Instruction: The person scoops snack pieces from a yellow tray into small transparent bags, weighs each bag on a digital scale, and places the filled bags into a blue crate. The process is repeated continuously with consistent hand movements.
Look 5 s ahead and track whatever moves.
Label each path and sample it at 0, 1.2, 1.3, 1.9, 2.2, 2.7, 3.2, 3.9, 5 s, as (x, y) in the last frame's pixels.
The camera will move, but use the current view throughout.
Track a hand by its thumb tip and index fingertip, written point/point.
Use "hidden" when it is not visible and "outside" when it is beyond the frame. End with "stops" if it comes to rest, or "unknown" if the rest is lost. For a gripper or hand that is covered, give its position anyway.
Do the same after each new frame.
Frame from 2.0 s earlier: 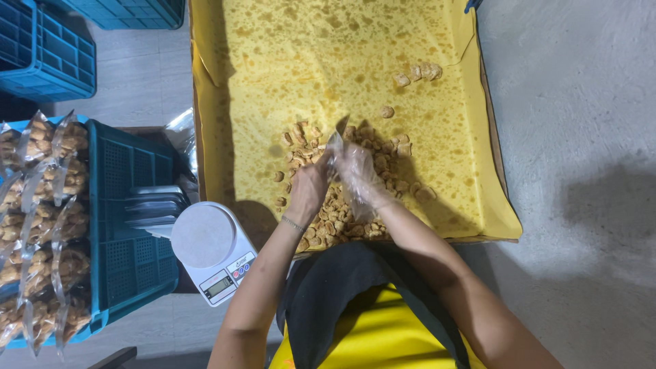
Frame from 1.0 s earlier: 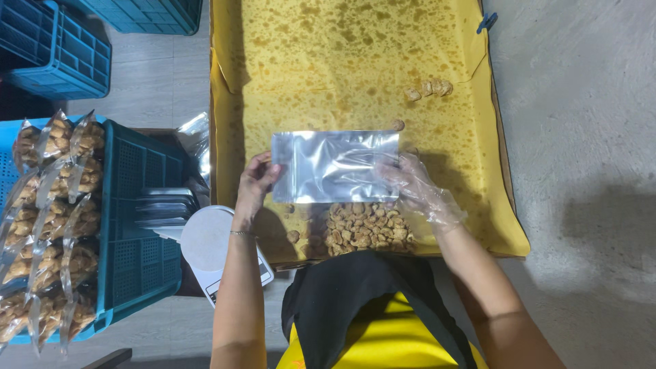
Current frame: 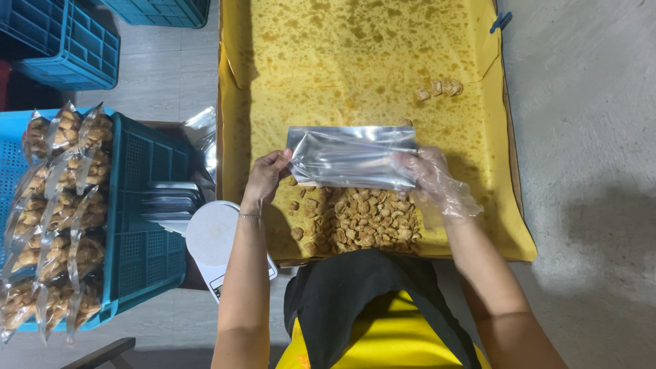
transparent foil-backed zip bag: (351, 157) (235, 151) (243, 157) (286, 185) (328, 181) (352, 176) (336, 179) (254, 188) (345, 178)
handful of golden snack pieces: hidden hidden hidden (345, 219) (363, 164) (354, 174) (336, 178) (249, 188) (339, 181)
left hand: (289, 151)/(296, 155) (228, 170)/(233, 139) (235, 173)/(240, 147) (278, 199)/(282, 170) (331, 194)/(319, 164) (355, 197)/(334, 159) (337, 195)/(321, 162) (243, 205)/(242, 173) (340, 196)/(340, 161)
right hand: (428, 149)/(403, 146) (331, 188)/(310, 190) (334, 229)/(318, 212) (338, 222)/(333, 215) (361, 170)/(359, 151) (379, 153)/(367, 140) (380, 130)/(369, 131) (281, 240)/(275, 221) (399, 165)/(398, 151)

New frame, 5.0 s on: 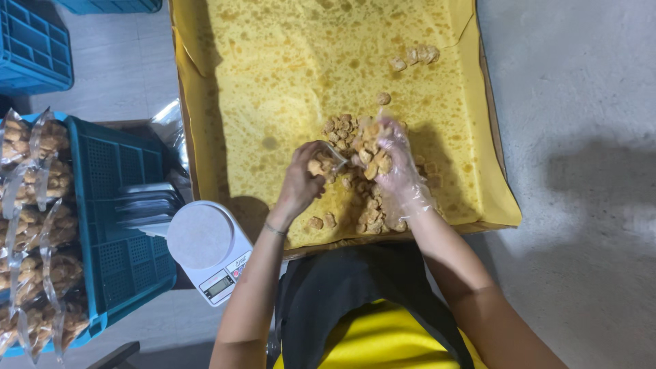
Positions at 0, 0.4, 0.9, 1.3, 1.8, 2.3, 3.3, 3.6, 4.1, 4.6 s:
transparent foil-backed zip bag: (327, 162) (349, 144) (346, 148) (313, 171) (312, 163) (336, 152) (311, 172) (308, 154) (343, 141) (330, 150)
handful of golden snack pieces: (321, 165) (317, 167) (311, 170) (306, 172) (307, 163) (332, 154) hidden hidden hidden hidden
left hand: (323, 180)/(319, 145) (353, 170)/(343, 126) (345, 156)/(348, 136) (299, 187)/(305, 152) (297, 180)/(300, 145) (327, 170)/(330, 133) (307, 180)/(305, 152) (297, 173)/(300, 137) (333, 152)/(339, 120) (316, 157)/(322, 129)
right hand: (380, 143)/(378, 128) (388, 111)/(384, 97) (397, 111)/(393, 89) (381, 187)/(393, 161) (362, 206)/(344, 190) (382, 131)/(378, 114) (393, 137)/(390, 119) (384, 163)/(372, 136) (375, 125)/(379, 108) (378, 121)/(362, 118)

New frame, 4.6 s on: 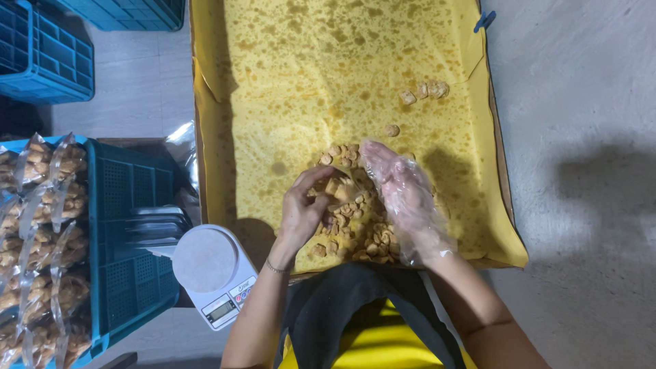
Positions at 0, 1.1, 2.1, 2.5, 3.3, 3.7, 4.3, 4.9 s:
transparent foil-backed zip bag: (339, 189) (302, 197) (136, 308) (129, 310) (200, 195) (260, 168) (277, 171) (280, 174)
handful of golden snack pieces: hidden hidden (140, 307) (132, 310) (209, 200) (266, 176) (282, 179) (284, 180)
left hand: (325, 196)/(333, 168) (287, 215)/(292, 182) (98, 332)/(91, 310) (121, 337)/(50, 324) (143, 171)/(139, 181) (226, 150)/(223, 150) (247, 165)/(254, 132) (251, 181)/(248, 163)
right hand: (391, 170)/(375, 167) (397, 164)/(392, 160) (242, 206)/(234, 199) (230, 214)/(221, 207) (285, 190)/(272, 193) (312, 172)/(292, 168) (323, 179)/(315, 167) (326, 180)/(317, 168)

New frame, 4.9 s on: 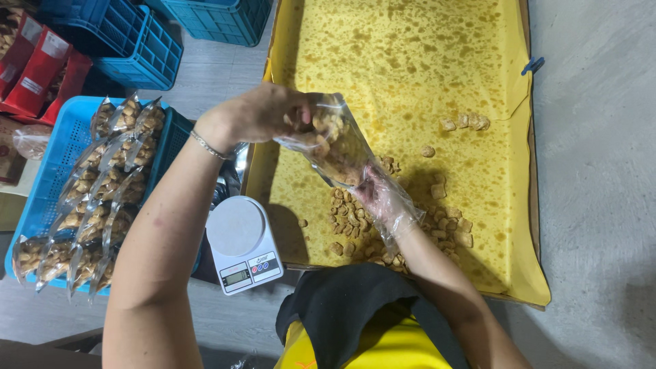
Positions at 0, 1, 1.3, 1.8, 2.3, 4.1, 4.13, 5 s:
transparent foil-backed zip bag: (334, 142) (345, 232) (338, 233) (339, 241) (345, 237) (350, 233) (350, 233) (343, 235)
handful of golden snack pieces: (336, 149) (346, 242) (339, 243) (340, 252) (345, 248) (351, 243) (350, 243) (343, 245)
left hand: (312, 138)/(311, 126) (337, 185)/(328, 191) (322, 181)/(329, 185) (336, 210)/(349, 204) (349, 195)/(358, 191) (342, 191)/(340, 184) (342, 189)/(342, 177) (336, 194)/(331, 196)
right hand: (368, 169)/(361, 159) (365, 198)/(349, 180) (349, 206)/(334, 181) (347, 214)/(338, 191) (354, 207)/(345, 189) (396, 169)/(346, 185) (393, 170)/(344, 189) (364, 189)/(356, 188)

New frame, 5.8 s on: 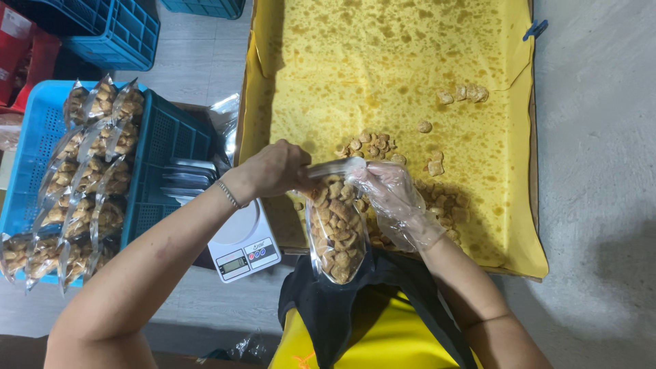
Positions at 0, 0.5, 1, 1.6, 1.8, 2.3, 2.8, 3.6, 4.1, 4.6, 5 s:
transparent foil-backed zip bag: (335, 221) (330, 215) (301, 195) outside outside (19, 257) (10, 242) stops
transparent foil-backed zip bag: hidden hidden hidden hidden hidden hidden hidden hidden (206, 210) (180, 194) (203, 143)
handful of golden snack pieces: (336, 230) (333, 223) (308, 203) outside outside hidden hidden hidden hidden hidden hidden
left hand: (315, 185)/(301, 178) (289, 161)/(290, 146) (282, 155)/(296, 154) outside outside (39, 254)/(28, 231) (56, 241)/(35, 237) (208, 202)/(200, 210) (206, 208)/(205, 210) (185, 202)/(189, 202) (268, 150)/(260, 153)
right hand: (355, 172)/(349, 173) (357, 165)/(350, 165) (321, 133)/(310, 141) (128, 109)/(134, 116) (44, 171)/(49, 172) (31, 225)/(14, 220) (78, 197)/(72, 190) (192, 183)/(189, 179) (195, 185)/(192, 181) (184, 171)/(184, 170) (244, 139)/(252, 147)

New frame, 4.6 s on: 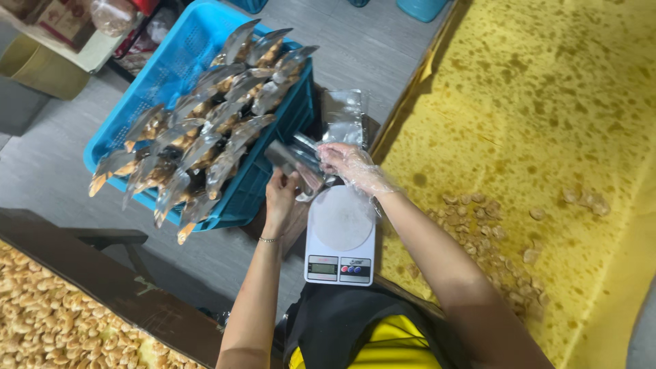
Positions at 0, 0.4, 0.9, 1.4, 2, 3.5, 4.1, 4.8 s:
transparent foil-backed zip bag: (293, 166) (367, 142) (497, 177) (501, 195) (553, 199) (583, 226) (484, 165) (431, 174)
left hand: (296, 176)/(297, 176) (414, 175)/(404, 173) (486, 192)/(489, 193) (481, 201)/(499, 178) (458, 160)/(448, 138) (528, 194)/(527, 179) (464, 165)/(492, 148) (415, 177)/(429, 154)
right hand: (325, 154)/(318, 149) (420, 164)/(412, 169) (488, 191)/(486, 199) (509, 189)/(501, 198) (580, 214)/(565, 188) (607, 232)/(585, 222) (575, 250)/(584, 227) (507, 203)/(502, 187)

